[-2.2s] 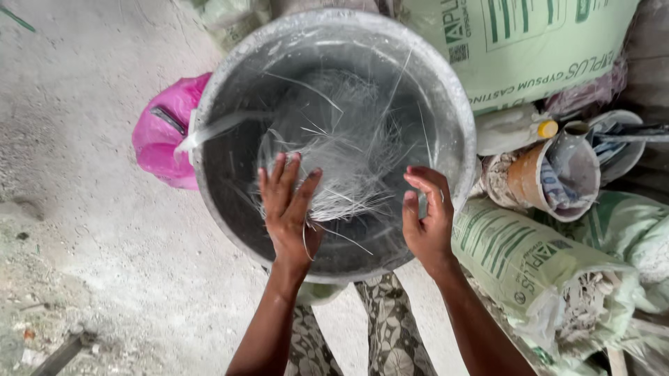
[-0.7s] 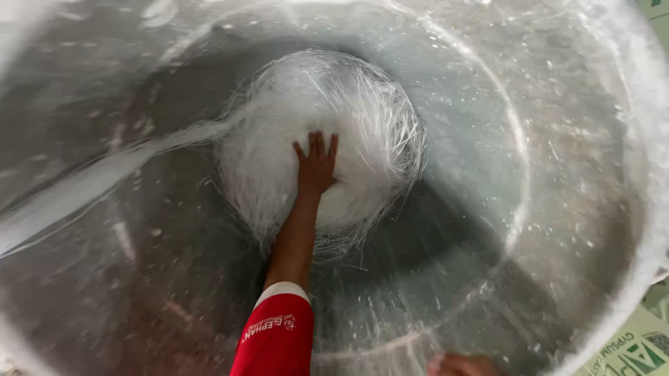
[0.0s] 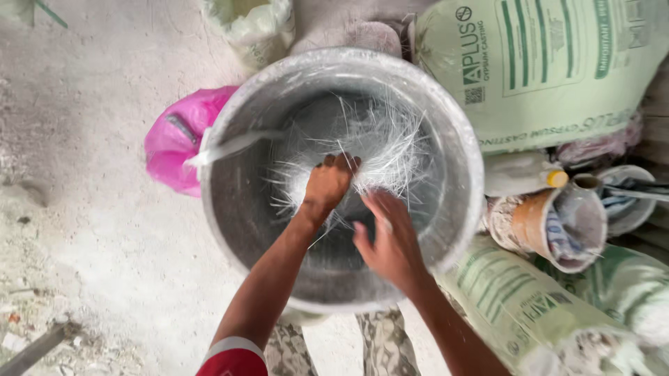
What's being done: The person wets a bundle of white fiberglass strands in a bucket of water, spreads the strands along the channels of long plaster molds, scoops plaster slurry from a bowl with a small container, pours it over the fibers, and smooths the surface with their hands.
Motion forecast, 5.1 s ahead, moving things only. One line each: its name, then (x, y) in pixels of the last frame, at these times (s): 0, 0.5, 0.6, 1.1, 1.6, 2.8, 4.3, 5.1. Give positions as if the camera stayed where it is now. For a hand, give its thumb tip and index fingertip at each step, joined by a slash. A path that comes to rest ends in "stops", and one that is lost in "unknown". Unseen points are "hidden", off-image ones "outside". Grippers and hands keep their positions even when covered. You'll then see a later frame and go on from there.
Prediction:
bundle of white fiberglass strands: (355, 169) (376, 230) (380, 234) (429, 218) (520, 155) outside outside outside
left hand: (349, 172)/(357, 157) (401, 225)/(415, 223) (404, 243)/(420, 231) (406, 274)/(420, 180) (392, 225)/(388, 189) outside outside outside
right hand: (359, 223)/(367, 195) (365, 239)/(370, 197) (375, 223)/(382, 192) (428, 194)/(393, 157) (507, 160)/(492, 124) outside outside outside

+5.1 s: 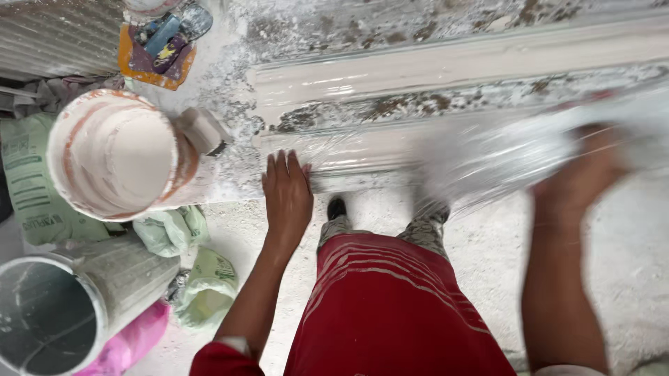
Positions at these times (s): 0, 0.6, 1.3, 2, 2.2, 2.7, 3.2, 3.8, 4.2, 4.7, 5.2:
bundle of white fiberglass strands: (533, 146) (626, 111) (608, 126) outside outside outside outside outside outside outside outside
left hand: (308, 163)/(293, 150) (363, 163)/(345, 151) (439, 184)/(449, 175) (448, 167)/(454, 157) (484, 164)/(473, 144) (471, 148)/(450, 135) (516, 151)/(509, 143) (580, 149)/(564, 135) (614, 152)/(610, 149) outside outside
right hand: (632, 111)/(613, 82) outside outside/(655, 70) outside outside outside outside outside outside outside outside

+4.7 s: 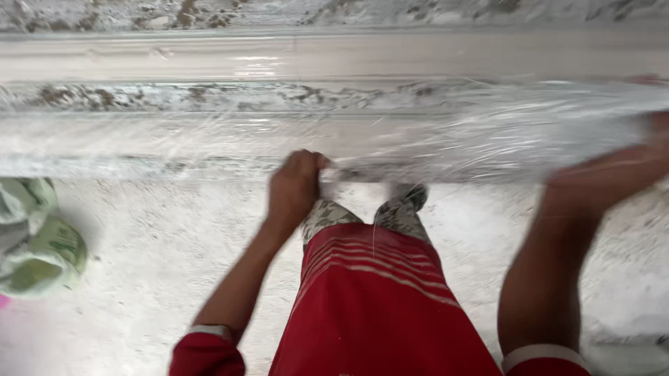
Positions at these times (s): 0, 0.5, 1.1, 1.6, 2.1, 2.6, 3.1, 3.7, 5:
bundle of white fiberglass strands: (565, 125) (602, 120) outside outside outside outside outside outside outside
left hand: (315, 167)/(320, 162) (396, 173)/(395, 175) (415, 163)/(413, 160) (460, 161)/(457, 162) (541, 172)/(536, 177) (626, 187)/(619, 183) (664, 192)/(663, 190) outside outside
right hand: (639, 131)/(619, 91) (664, 116)/(644, 95) outside outside outside outside outside outside outside

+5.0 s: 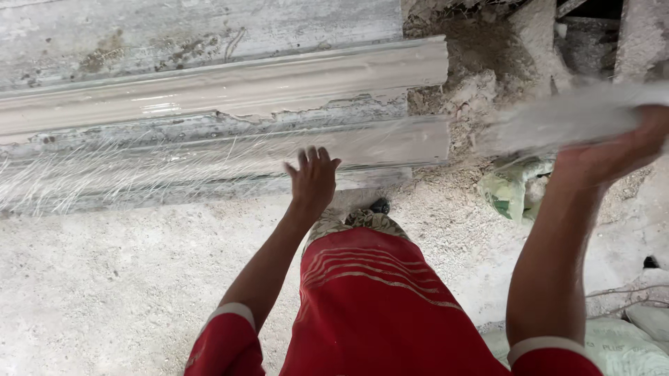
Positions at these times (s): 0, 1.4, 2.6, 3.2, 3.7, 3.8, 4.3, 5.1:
bundle of white fiberglass strands: (585, 117) (650, 165) (344, 100) (91, 108) outside outside outside outside
left hand: (334, 152)/(326, 139) (390, 153)/(379, 153) (139, 161)/(138, 163) outside outside outside outside outside
right hand: (667, 120)/(637, 82) outside (365, 95)/(352, 78) (71, 94)/(76, 78) outside outside outside outside

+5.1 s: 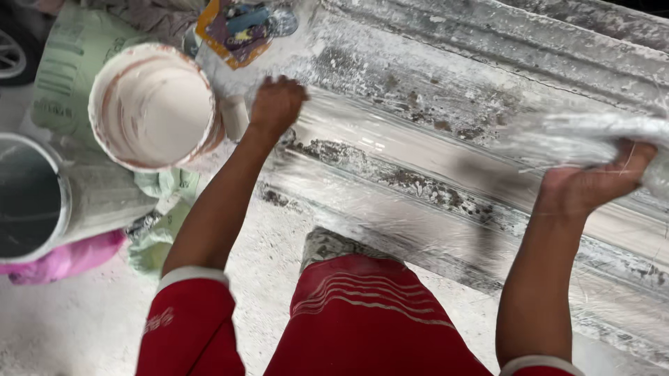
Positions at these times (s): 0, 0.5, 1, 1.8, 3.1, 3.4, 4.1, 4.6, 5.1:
bundle of white fiberglass strands: (601, 134) (490, 156) (423, 168) (500, 177) outside (604, 207) (633, 239) (634, 245) outside
left hand: (297, 97)/(298, 94) (344, 132)/(353, 133) (356, 153)/(368, 140) (362, 160)/(370, 167) (434, 181)/(438, 180) (457, 189)/(456, 181) (507, 228)/(512, 228) (536, 252)/(538, 251) (610, 256)/(594, 232)
right hand: (650, 144)/(630, 134) (509, 153)/(511, 136) (432, 167)/(454, 159) (515, 185)/(526, 169) outside (607, 215)/(600, 203) outside outside outside

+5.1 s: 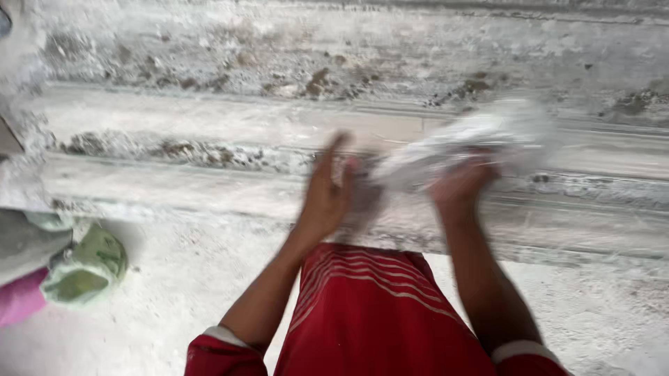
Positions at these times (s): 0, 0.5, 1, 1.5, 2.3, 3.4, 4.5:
bundle of white fiberglass strands: (470, 141) (565, 121) outside outside (644, 156) outside outside
left hand: (346, 167)/(337, 147) (373, 157)/(362, 136) (381, 155)/(367, 126) (396, 158)/(390, 141) (557, 190)/(559, 188) (607, 198)/(599, 190) outside/(656, 163)
right hand: (504, 137)/(494, 121) (588, 131)/(567, 107) outside outside outside/(643, 138) outside outside

